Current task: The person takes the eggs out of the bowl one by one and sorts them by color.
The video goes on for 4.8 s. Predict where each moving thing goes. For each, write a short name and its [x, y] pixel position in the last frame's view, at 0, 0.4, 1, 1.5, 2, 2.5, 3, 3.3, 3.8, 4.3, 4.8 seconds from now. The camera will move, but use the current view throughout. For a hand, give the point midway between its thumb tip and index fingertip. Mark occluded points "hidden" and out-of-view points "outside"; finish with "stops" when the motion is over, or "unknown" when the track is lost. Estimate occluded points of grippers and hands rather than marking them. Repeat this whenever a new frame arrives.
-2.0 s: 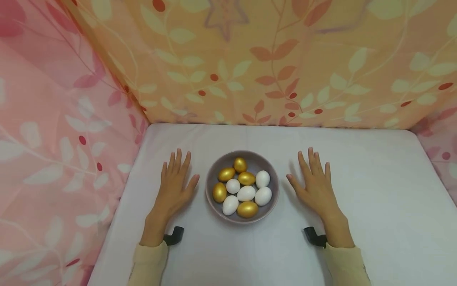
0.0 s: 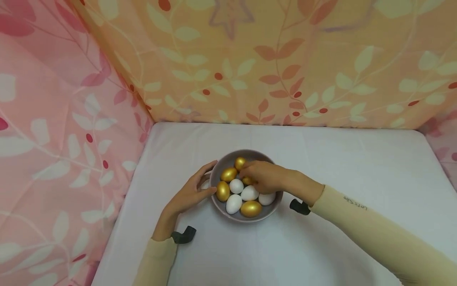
golden egg: [248, 180] [248, 181] [249, 177] [264, 166] [287, 159] [288, 167] stops
right hand: [245, 184] [244, 184] [247, 181] [262, 170] [286, 161] [287, 167] [287, 168] [287, 166] [286, 160] [269, 152] [246, 164]

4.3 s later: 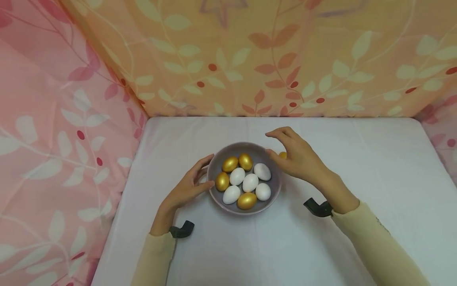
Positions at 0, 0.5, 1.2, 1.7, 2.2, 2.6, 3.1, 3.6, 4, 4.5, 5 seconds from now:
golden egg: [245, 161] [245, 161] [240, 163] [243, 163] [253, 157] [268, 156] [287, 153] [299, 154] [302, 157] [301, 159] [299, 159]
right hand: [266, 145] [243, 158] [241, 166] [242, 165] [251, 160] [265, 158] [284, 154] [298, 155] [302, 157] [299, 159] [299, 152]

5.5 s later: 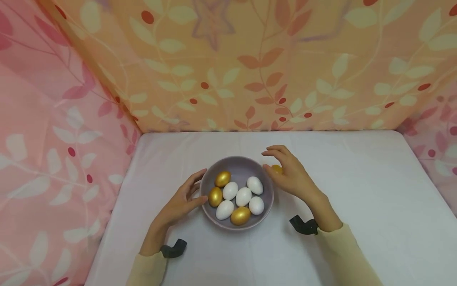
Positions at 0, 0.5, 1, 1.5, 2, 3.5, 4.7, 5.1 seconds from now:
golden egg: [223, 179] [223, 179] [223, 179] [221, 181] [220, 182] [261, 165] [304, 164] [305, 167]
right hand: [263, 163] [235, 172] [221, 180] [218, 185] [216, 186] [259, 168] [303, 163] [304, 167]

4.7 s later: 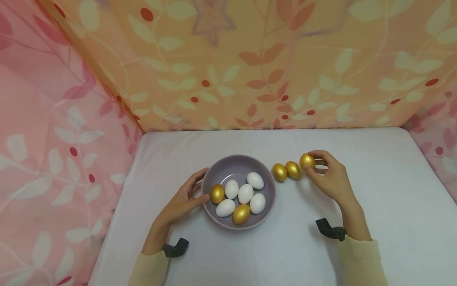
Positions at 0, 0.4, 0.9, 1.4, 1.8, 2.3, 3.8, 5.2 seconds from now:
golden egg: [217, 194] [217, 194] [217, 194] [217, 194] [217, 194] [217, 194] [217, 197] [223, 180]
right hand: [306, 161] [307, 165] [305, 167] [297, 161] [270, 162] [241, 169] [215, 200] [219, 184]

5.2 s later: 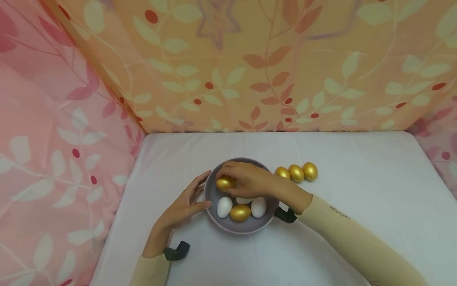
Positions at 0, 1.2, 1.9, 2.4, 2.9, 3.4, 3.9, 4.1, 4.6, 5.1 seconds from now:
golden egg: [226, 183] [251, 176] [274, 166] [294, 163] [309, 161] [319, 162] [325, 163] [325, 165] [324, 169] [323, 170]
right hand: [222, 187] [248, 180] [272, 169] [293, 164] [308, 161] [318, 162] [325, 161] stops

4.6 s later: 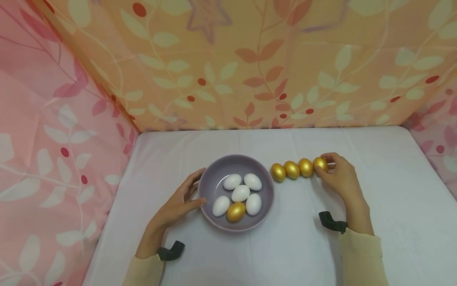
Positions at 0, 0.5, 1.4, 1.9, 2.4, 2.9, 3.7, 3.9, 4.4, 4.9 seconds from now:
right hand: [319, 163] [320, 160] [297, 162] [255, 178] [231, 203] [230, 216] [231, 220] [230, 221] [231, 219] [234, 214]

